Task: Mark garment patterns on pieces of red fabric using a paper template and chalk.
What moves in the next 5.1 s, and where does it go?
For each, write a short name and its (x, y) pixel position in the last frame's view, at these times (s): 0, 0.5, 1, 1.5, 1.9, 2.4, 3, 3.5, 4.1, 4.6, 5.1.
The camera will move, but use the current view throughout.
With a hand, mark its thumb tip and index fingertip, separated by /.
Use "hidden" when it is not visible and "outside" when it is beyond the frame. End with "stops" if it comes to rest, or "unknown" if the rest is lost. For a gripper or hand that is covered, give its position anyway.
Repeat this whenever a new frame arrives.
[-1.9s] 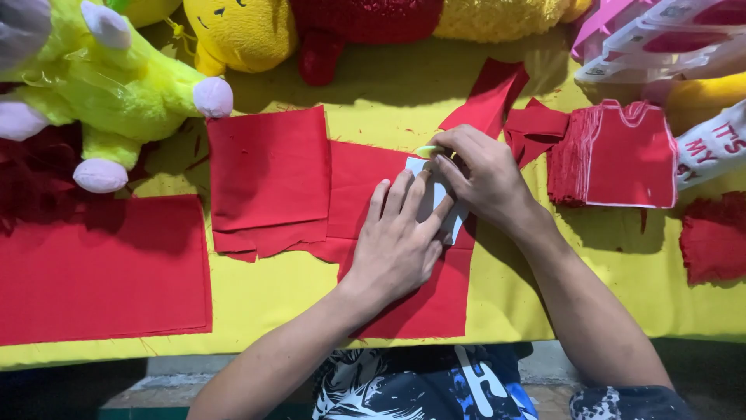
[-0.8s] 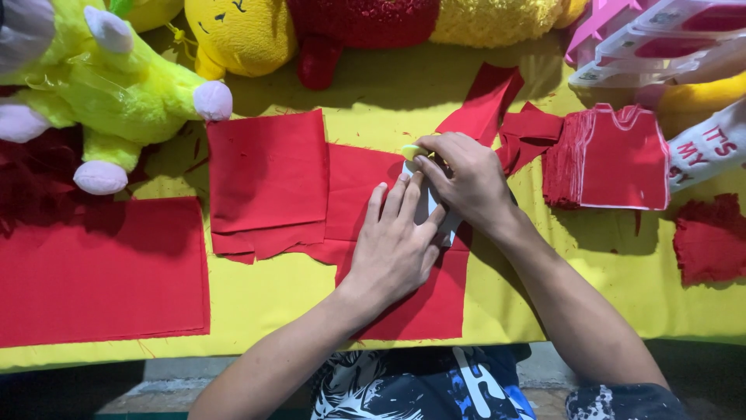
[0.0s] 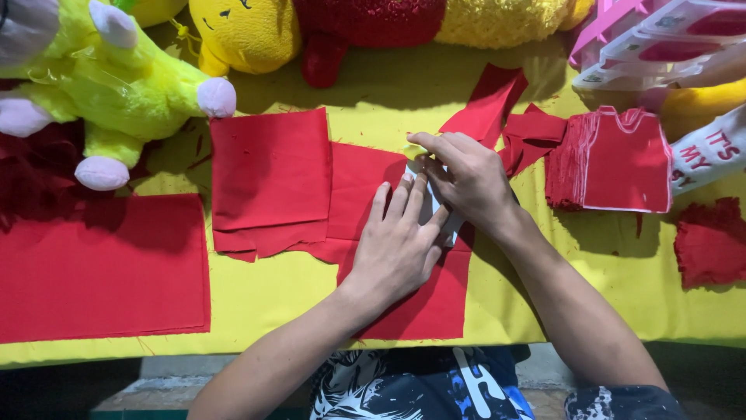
yellow tailor's chalk: (415, 152) (414, 153) (413, 155) (420, 163) (413, 158) (425, 167) (445, 168) (442, 166) (417, 159) (434, 162) (453, 166)
left hand: (436, 246)/(443, 210) (435, 246)/(443, 209) (437, 244)/(441, 213) (435, 241)/(442, 212) (435, 245)/(441, 213) (438, 239)/(443, 208) (436, 240)/(451, 196) (436, 244)/(450, 195) (436, 242)/(446, 204) (438, 246)/(450, 199) (444, 241)/(455, 195)
right hand: (422, 158)/(413, 139) (428, 156)/(411, 139) (426, 161)/(415, 145) (425, 166)/(413, 144) (422, 161)/(408, 147) (429, 166)/(420, 151) (454, 173)/(442, 157) (452, 171)/(434, 153) (429, 161)/(416, 153) (444, 172)/(432, 157) (469, 170)/(453, 162)

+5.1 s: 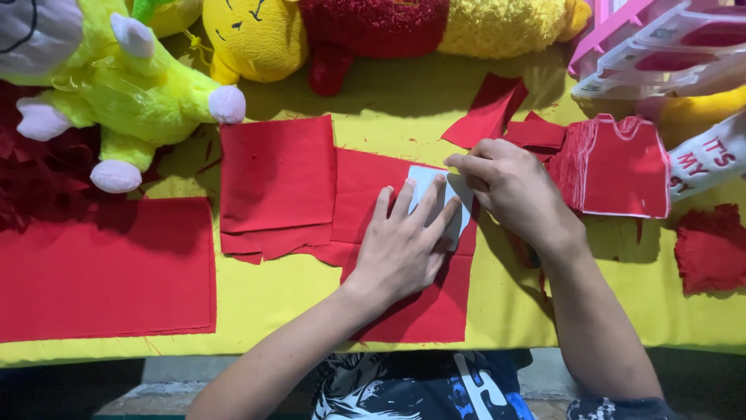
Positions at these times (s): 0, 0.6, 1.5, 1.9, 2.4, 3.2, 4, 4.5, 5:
yellow tailor's chalk: (455, 170) (468, 174) (451, 171) (472, 176) (487, 175) (476, 179) (496, 181) (488, 188) (490, 191)
left hand: (445, 243)/(456, 198) (446, 246)/(458, 192) (446, 249)/(454, 197) (447, 247)/(452, 202) (448, 247)/(460, 200) (448, 249)/(450, 215) (447, 247)/(472, 197) stops
right hand: (470, 174)/(454, 166) (480, 180)/(475, 178) (460, 181)/(447, 168) (484, 182)/(478, 182) (488, 186)/(485, 167) (486, 186)/(477, 175) (498, 190)/(499, 167) (486, 193)/(490, 177) (490, 192)/(491, 179)

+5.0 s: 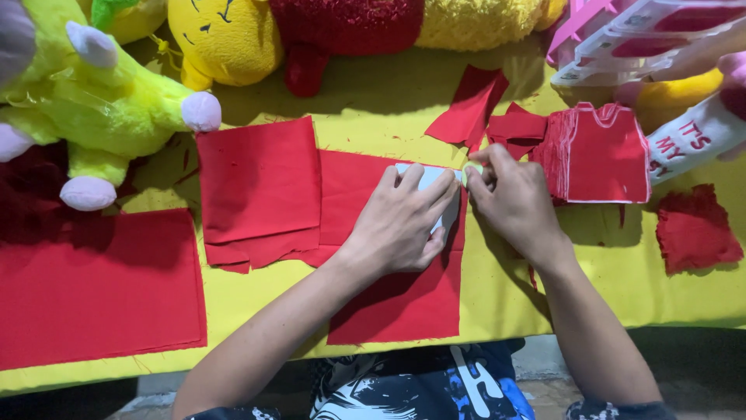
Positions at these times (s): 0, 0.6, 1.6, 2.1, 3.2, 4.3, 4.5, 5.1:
yellow tailor's chalk: (471, 173) (463, 216) (463, 217) (463, 216) (466, 222) (457, 243) stops
right hand: (471, 174)/(471, 160) (464, 216)/(465, 208) (464, 215)/(463, 206) (466, 210)/(463, 203) (475, 229)/(472, 222) (479, 249)/(465, 244) (480, 257)/(465, 251) (480, 252)/(463, 243)

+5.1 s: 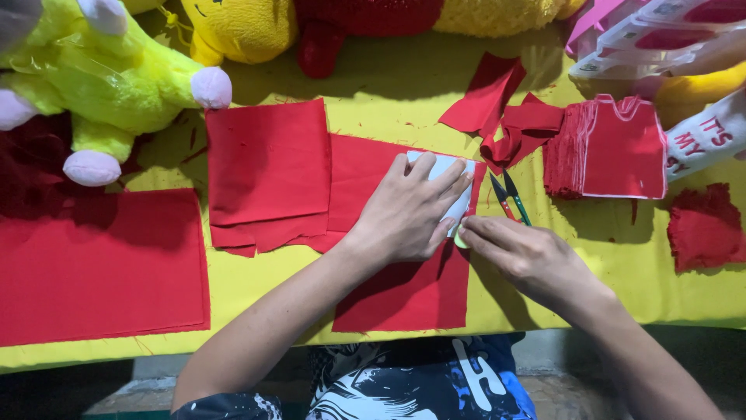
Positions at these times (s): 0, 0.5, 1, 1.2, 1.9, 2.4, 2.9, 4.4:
yellow tailor's chalk: (462, 238) (471, 216) (465, 225) (463, 233) (468, 234) (458, 239) (443, 241) (441, 222)
left hand: (447, 219)/(468, 172) (448, 220)/(469, 172) (448, 220)/(469, 174) (448, 220)/(468, 174) (448, 218)/(468, 174) (449, 225)/(470, 174) (450, 226)/(471, 175) (433, 207)/(448, 197)
right hand: (486, 244)/(470, 234) (496, 222)/(481, 212) (490, 230)/(476, 223) (484, 236)/(470, 230) (487, 241)/(474, 232) (472, 250)/(462, 241) (465, 253)/(450, 242) (453, 230)/(443, 214)

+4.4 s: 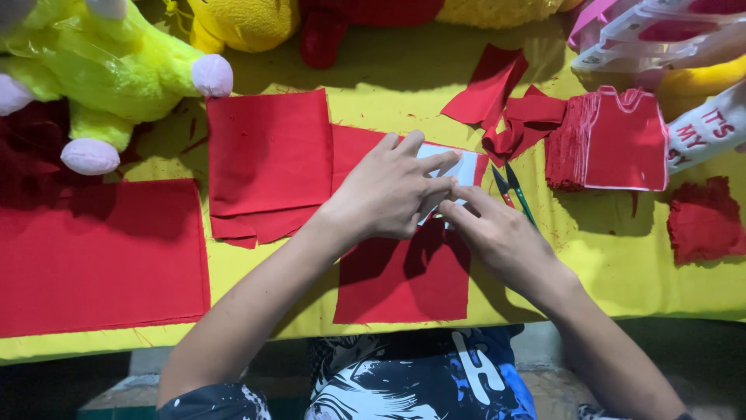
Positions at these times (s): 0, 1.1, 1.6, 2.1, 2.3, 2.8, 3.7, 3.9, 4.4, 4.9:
yellow tailor's chalk: (439, 213) (426, 232) (428, 215) (436, 210) (428, 223) (421, 234) (430, 215) stops
left hand: (432, 198)/(446, 188) (409, 215)/(448, 189) stops
right hand: (452, 221)/(442, 206) (442, 235)/(432, 231) (446, 222)/(432, 212) (450, 214)/(437, 205) (441, 227)/(433, 221) (438, 236)/(432, 234) (445, 213)/(434, 206) (446, 221)/(435, 216) (451, 214)/(440, 208) (446, 217)/(438, 212)

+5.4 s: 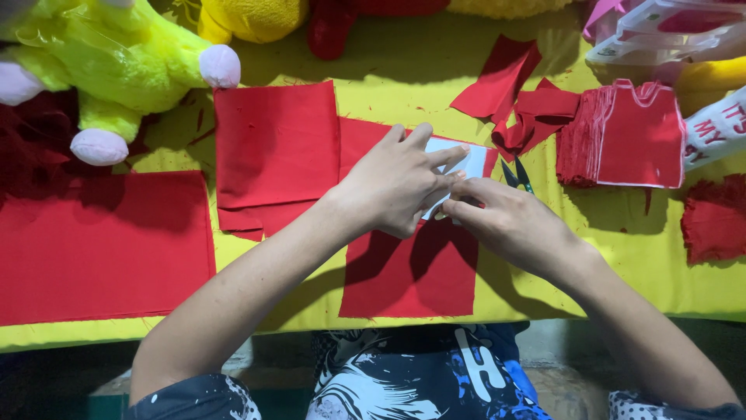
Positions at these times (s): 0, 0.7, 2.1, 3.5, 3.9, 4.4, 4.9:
yellow tailor's chalk: (441, 213) (438, 212) (459, 210) (458, 213) (453, 221) (472, 226) (426, 226)
right hand: (457, 213)/(452, 209) (459, 210)/(448, 206) (459, 218)/(457, 197) (454, 218)/(459, 214) (454, 234)/(460, 237) (476, 232)/(471, 222) (436, 237)/(434, 229)

